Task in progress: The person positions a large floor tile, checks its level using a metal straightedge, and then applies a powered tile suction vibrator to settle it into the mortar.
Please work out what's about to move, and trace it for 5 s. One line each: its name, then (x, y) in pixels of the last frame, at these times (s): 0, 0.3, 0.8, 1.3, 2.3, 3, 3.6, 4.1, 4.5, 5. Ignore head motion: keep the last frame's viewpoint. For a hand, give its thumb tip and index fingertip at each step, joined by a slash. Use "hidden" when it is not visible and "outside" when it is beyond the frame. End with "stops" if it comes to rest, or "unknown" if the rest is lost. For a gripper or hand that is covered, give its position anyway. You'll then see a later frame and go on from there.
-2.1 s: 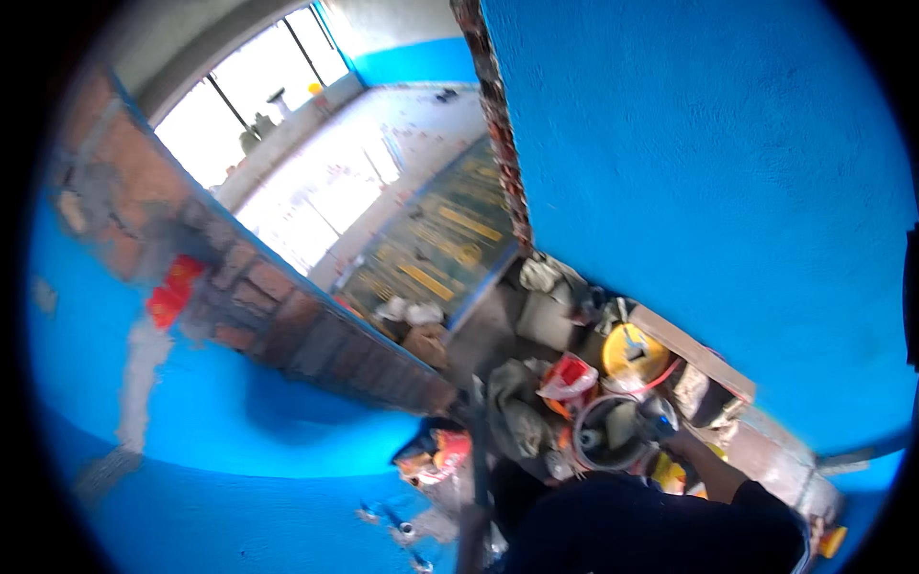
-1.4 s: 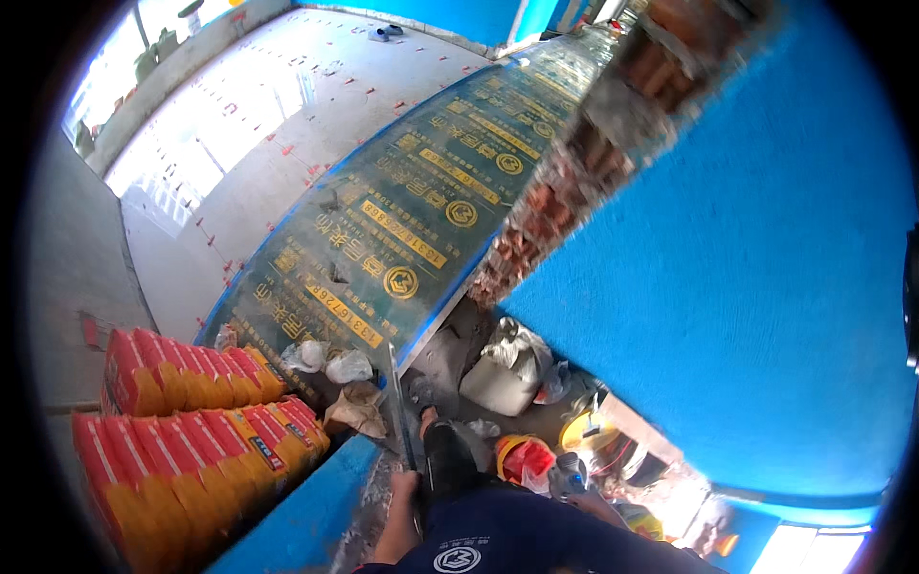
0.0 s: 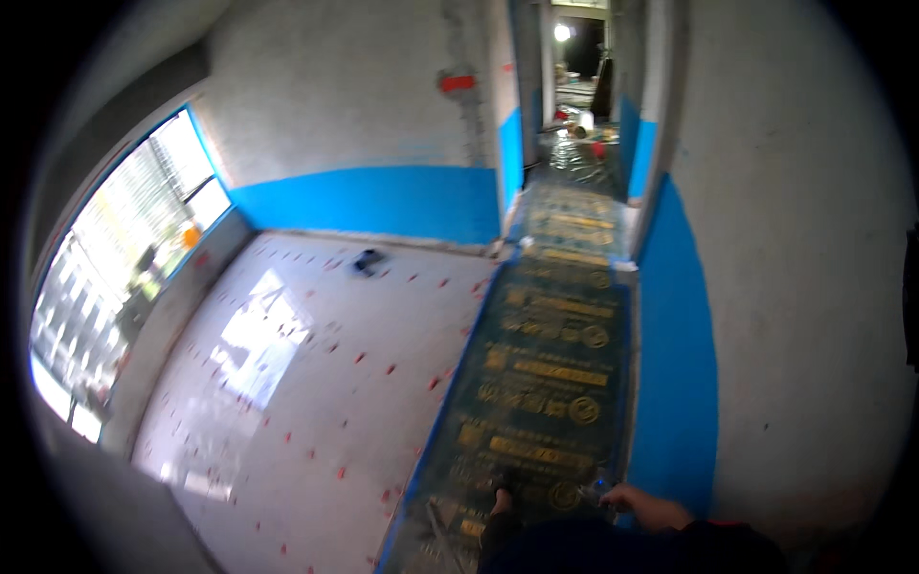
long metal spirit level: (445, 548) (441, 458) (488, 331) (524, 276) (561, 179) (547, 152) (564, 134) (559, 119) (559, 114) (563, 107)
gray and blue tile vibrator: (606, 491) (633, 478) (633, 390) (635, 279) (633, 182) (620, 162) (617, 134) (609, 125) (605, 114) (594, 108)
left hand: (468, 559)/(464, 561) (451, 468)/(447, 472) (470, 355)/(463, 358) (511, 292)/(506, 297) (553, 185)/(550, 188) (543, 157)/(540, 159) (563, 135)/(561, 133) (558, 119)/(557, 121) (560, 113)/(559, 115) (560, 106)/(560, 107)
right hand: (608, 501)/(607, 499) (635, 487)/(630, 490) (628, 391)/(624, 393) (626, 286)/(630, 292) (628, 184)/(631, 185) (614, 160)/(616, 164) (613, 135)/(615, 138) (608, 124)/(607, 125) (602, 114)/(604, 116) (592, 106)/(593, 108)

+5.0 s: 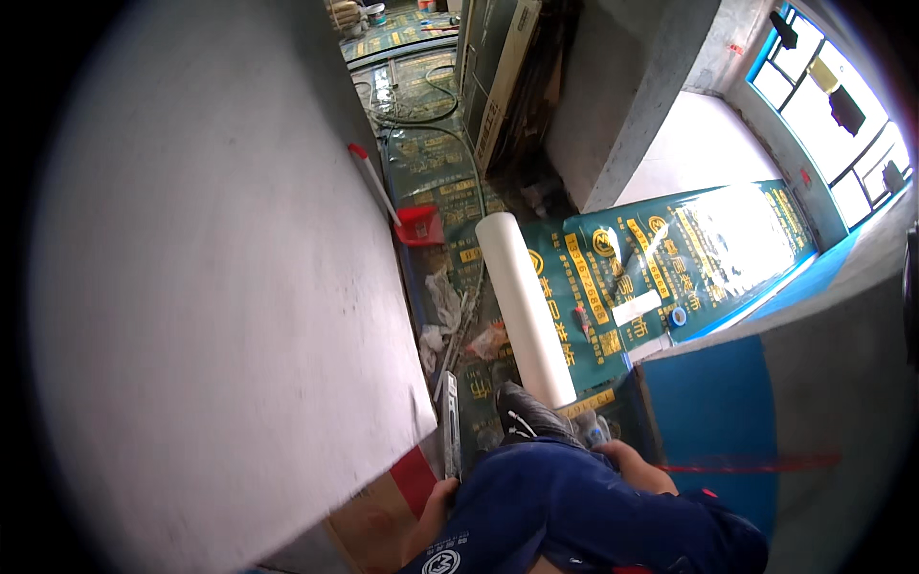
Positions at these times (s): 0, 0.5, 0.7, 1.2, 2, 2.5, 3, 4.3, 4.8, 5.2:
long metal spirit level: (451, 438) (418, 330) (422, 292) (405, 190) (384, 93) (377, 74) (383, 47) (479, 5) (514, 1) (532, 5)
gray and blue tile vibrator: (596, 435) (577, 304) (559, 242) (516, 154) (471, 78) (454, 59) (454, 41) (493, 16) (532, 10) (548, 7)
left hand: (457, 484)/(459, 489) (421, 367)/(427, 374) (426, 331)/(427, 340) (403, 210)/(405, 216) (386, 99)/(389, 103) (378, 80)/(379, 82) (385, 51)/(384, 54) (468, 6)/(471, 8) (506, 1)/(510, 3) (521, 2)/(525, 6)
right hand: (591, 454)/(593, 452) (570, 322)/(577, 328) (558, 256)/(552, 256) (524, 182)/(531, 187) (466, 83)/(474, 87) (446, 60)/(452, 66) (446, 42)/(450, 46) (485, 13)/(485, 17) (525, 8)/(526, 10) (542, 5)/(541, 6)

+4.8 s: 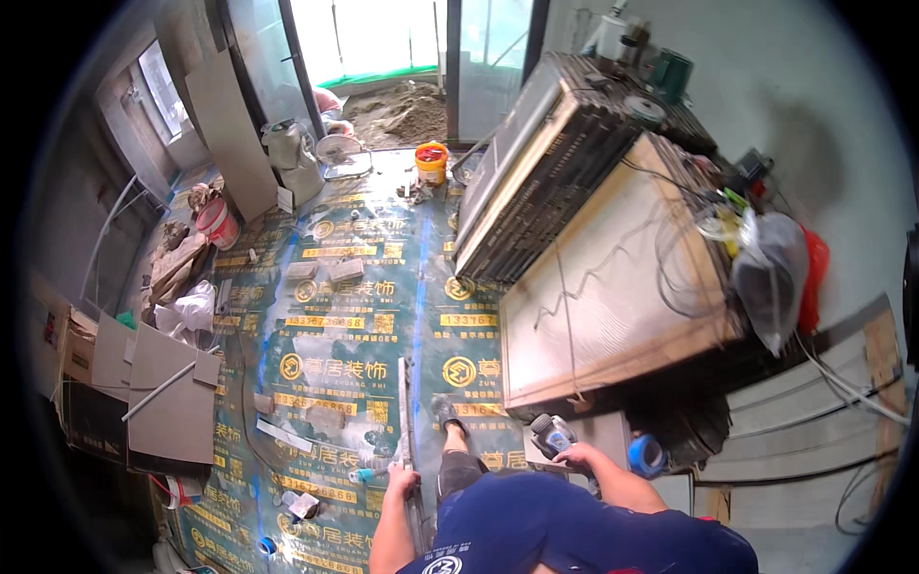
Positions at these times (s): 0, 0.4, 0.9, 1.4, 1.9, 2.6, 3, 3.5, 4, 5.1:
long metal spirit level: (406, 438) (410, 373) (388, 301) (369, 239) (352, 155) (355, 131) (358, 120) (355, 108) (365, 103) (367, 88)
gray and blue tile vibrator: (557, 441) (559, 386) (522, 274) (470, 179) (443, 137) (429, 113) (427, 104) (416, 86) (418, 79) (388, 60)
left hand: (423, 475)/(412, 453) (418, 417)/(413, 400) (389, 332)/(392, 332) (371, 257)/(374, 261) (351, 167)/(351, 170) (352, 137)/(353, 139) (356, 123)/(356, 126) (358, 108)/(359, 112) (367, 102)/(369, 104) (375, 82)/(377, 84)
right hand: (557, 463)/(567, 463) (558, 407)/(562, 412) (515, 287)/(522, 295) (470, 172)/(471, 188) (446, 129)/(442, 143) (430, 109)/(427, 118) (427, 99)/(426, 107) (416, 82)/(415, 88) (418, 75)/(421, 80) (385, 57)/(393, 60)

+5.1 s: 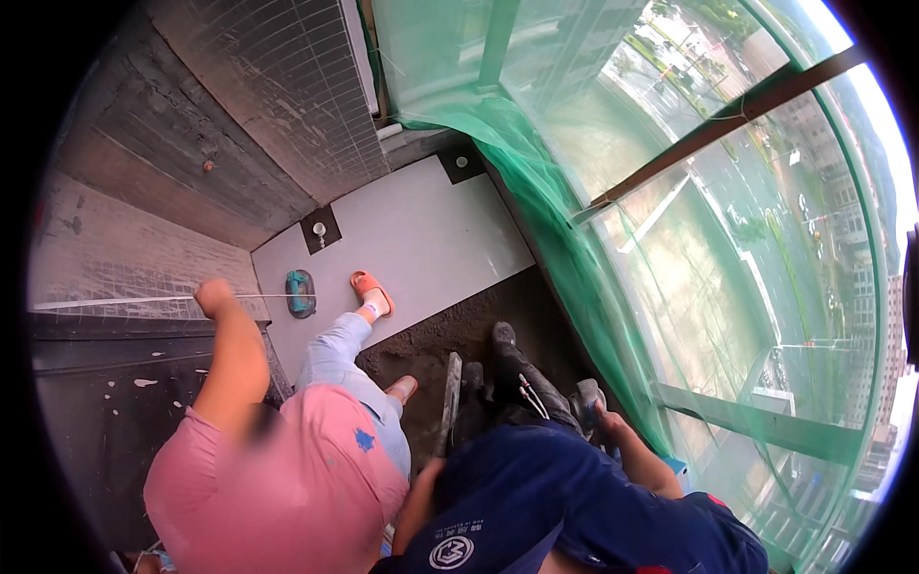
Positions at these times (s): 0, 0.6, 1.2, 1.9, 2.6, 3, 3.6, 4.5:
long metal spirit level: (448, 419) (426, 401) (387, 364) (388, 282) (391, 255) (366, 263) (338, 293) (379, 262)
gray and blue tile vibrator: (593, 408) (568, 299) (538, 294) (507, 268) (517, 244) stops
left hand: (450, 459)/(449, 464) (462, 451)/(454, 456) (412, 380)/(402, 394) (394, 312)/(391, 312) (381, 280)/(378, 271) (366, 301)/(360, 293) (358, 340)/(350, 339) (383, 289)/(377, 290)
right hand: (596, 400)/(593, 423) (564, 292)/(580, 321) (532, 287)/(553, 307) (504, 278)/(511, 282) (477, 254)/(485, 240) (404, 269)/(405, 248) (380, 267)/(376, 248) (475, 214)/(483, 202)

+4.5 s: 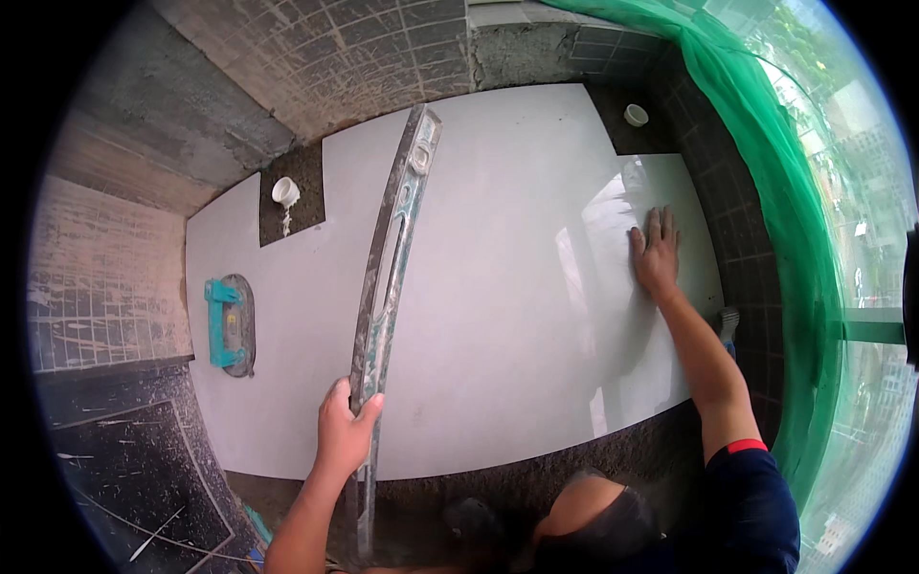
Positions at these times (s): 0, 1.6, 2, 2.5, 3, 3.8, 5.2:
long metal spirit level: (378, 316) (480, 298) (480, 298) (480, 298) (478, 284) (398, 354) (421, 373)
left hand: (377, 398)/(364, 390) (400, 274)/(375, 250) unknown

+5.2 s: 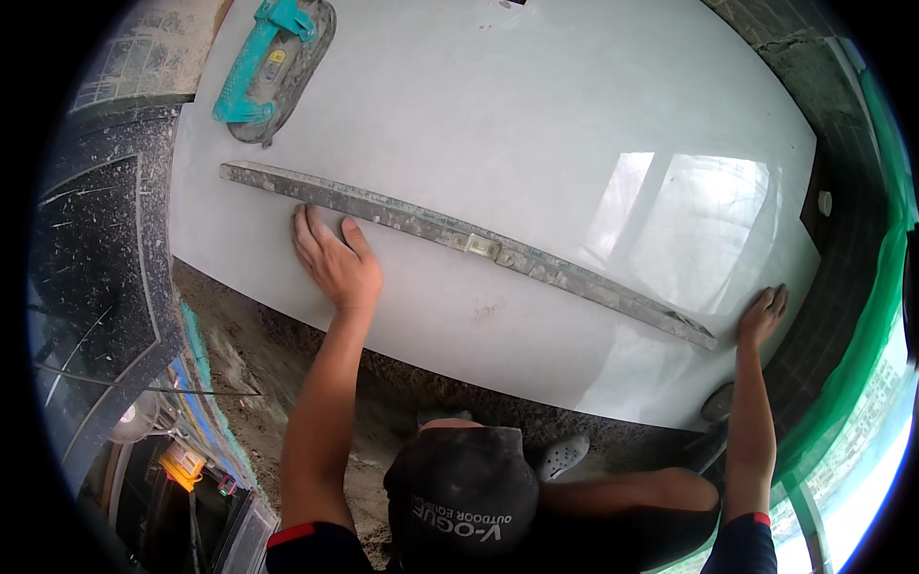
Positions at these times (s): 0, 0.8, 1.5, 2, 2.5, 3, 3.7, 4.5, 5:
gray and blue tile vibrator: (717, 416) (717, 416) (720, 390) (759, 272) (756, 211) (763, 206) (731, 167) (673, 78) (486, 103)
left hand: (348, 221)/(311, 207) (355, 213)/(321, 198) (341, 186)/(326, 169) (773, 205)/(754, 194) (760, 134)/(728, 139) (757, 128)/(727, 136) (697, 86)/(673, 110) (609, 5)/(598, 38) (407, 59)/(415, 92)
right hand: (771, 291)/(784, 285) (759, 303)/(768, 295) (720, 410)/(702, 408) (765, 286)/(742, 300) (771, 218)/(741, 255) (777, 211)/(746, 251) (750, 167)/(733, 209) (688, 72)/(690, 133) (497, 97)/(543, 149)

